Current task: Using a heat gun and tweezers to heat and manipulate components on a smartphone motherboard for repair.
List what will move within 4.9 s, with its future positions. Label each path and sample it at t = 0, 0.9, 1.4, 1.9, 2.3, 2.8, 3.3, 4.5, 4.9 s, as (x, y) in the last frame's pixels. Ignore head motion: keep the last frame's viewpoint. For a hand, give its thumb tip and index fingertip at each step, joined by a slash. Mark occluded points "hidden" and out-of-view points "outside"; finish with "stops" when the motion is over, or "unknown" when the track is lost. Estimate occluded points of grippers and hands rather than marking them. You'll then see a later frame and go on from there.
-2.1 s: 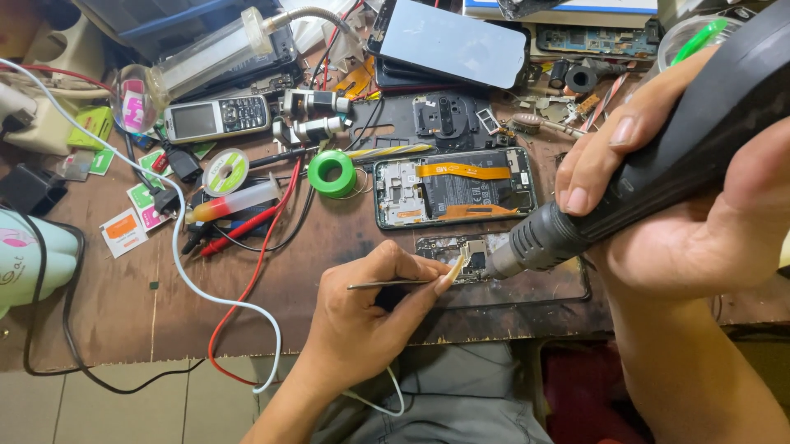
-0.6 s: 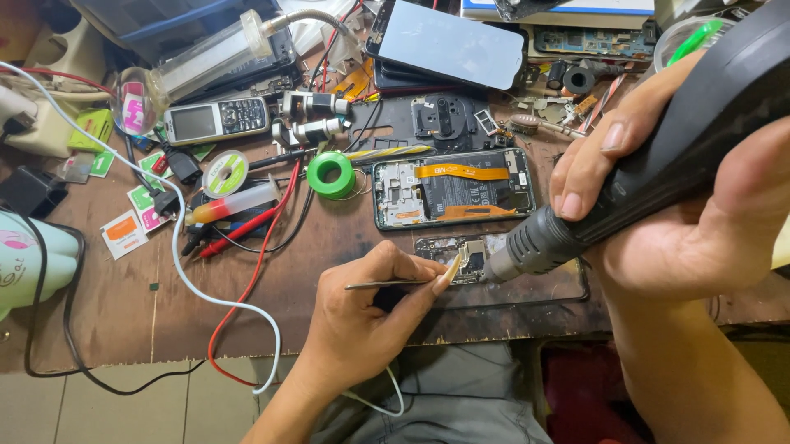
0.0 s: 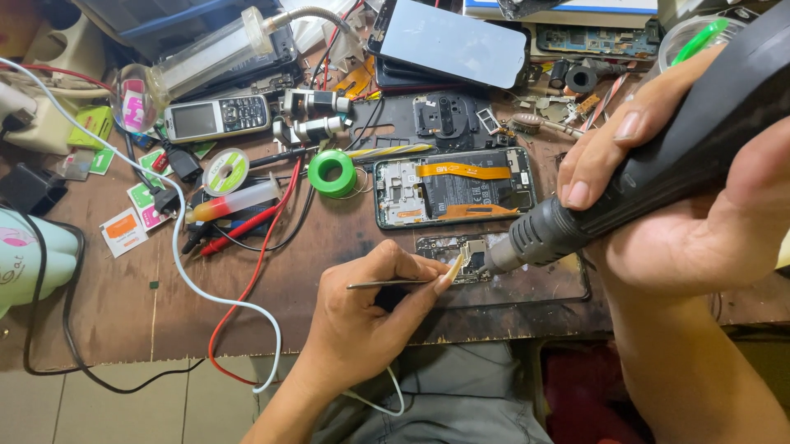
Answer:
black heat gun: (674, 152) (687, 152) (714, 143) (690, 146) stops
right hand: (782, 134)/(634, 134) outside/(641, 134) outside/(639, 134) outside/(625, 142) outside/(640, 129) outside/(639, 133) outside/(639, 134) outside/(642, 134) outside/(639, 133)

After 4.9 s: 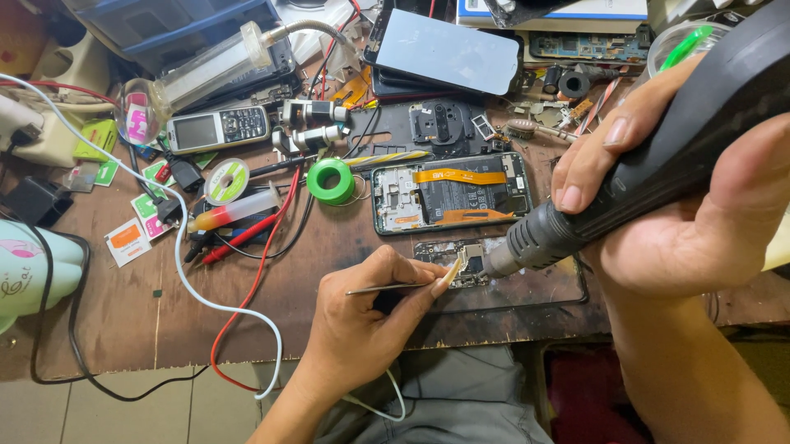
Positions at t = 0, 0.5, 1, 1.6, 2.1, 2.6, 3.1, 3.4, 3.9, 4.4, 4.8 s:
black heat gun: (667, 150) (665, 152) (666, 153) (662, 155) (663, 154) (658, 156) (660, 156) (663, 155) (645, 165) stops
right hand: (778, 134)/(622, 139) (773, 138)/(624, 139) (769, 138)/(619, 141) (769, 140)/(619, 144) (767, 136)/(621, 135) (757, 144)/(619, 138) (759, 138)/(626, 139) (745, 142)/(627, 136) (719, 161)/(643, 134) (724, 155)/(630, 135) (727, 155)/(624, 142)

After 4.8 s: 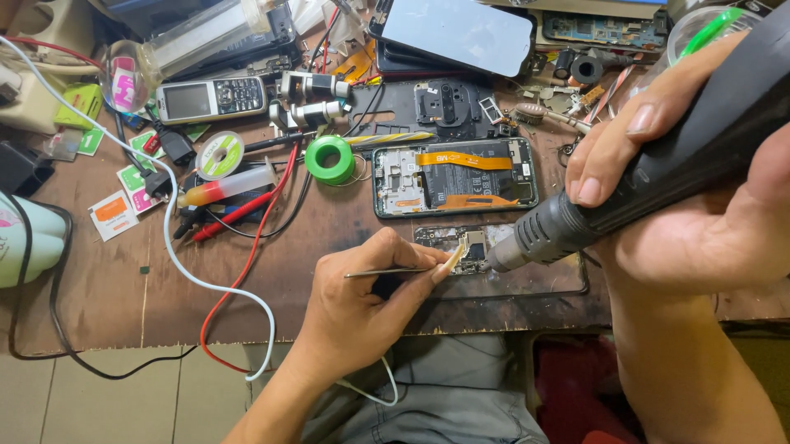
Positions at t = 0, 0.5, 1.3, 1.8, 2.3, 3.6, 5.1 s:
right hand: (780, 137)/(651, 126) (784, 135)/(659, 123) outside/(647, 125) outside/(646, 125) outside/(647, 125) (789, 131)/(647, 125) outside/(644, 125)

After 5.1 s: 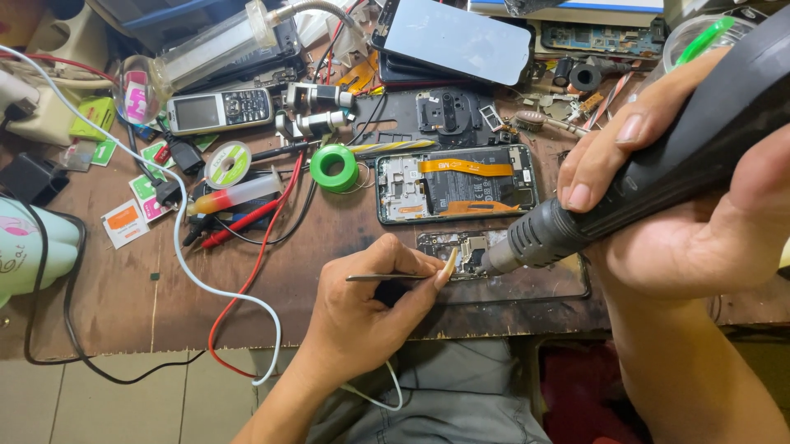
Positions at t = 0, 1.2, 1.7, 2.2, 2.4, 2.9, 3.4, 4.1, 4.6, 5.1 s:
black heat gun: (675, 153) (673, 153) (674, 152) (672, 154) (674, 152) (676, 151) (684, 153) (686, 149) stops
right hand: (779, 140)/(636, 134) (775, 135)/(634, 134) (778, 145)/(640, 133) (781, 140)/(636, 137) (776, 139)/(634, 136) (777, 147)/(640, 134) (777, 138)/(648, 133) (783, 137)/(658, 121) stops

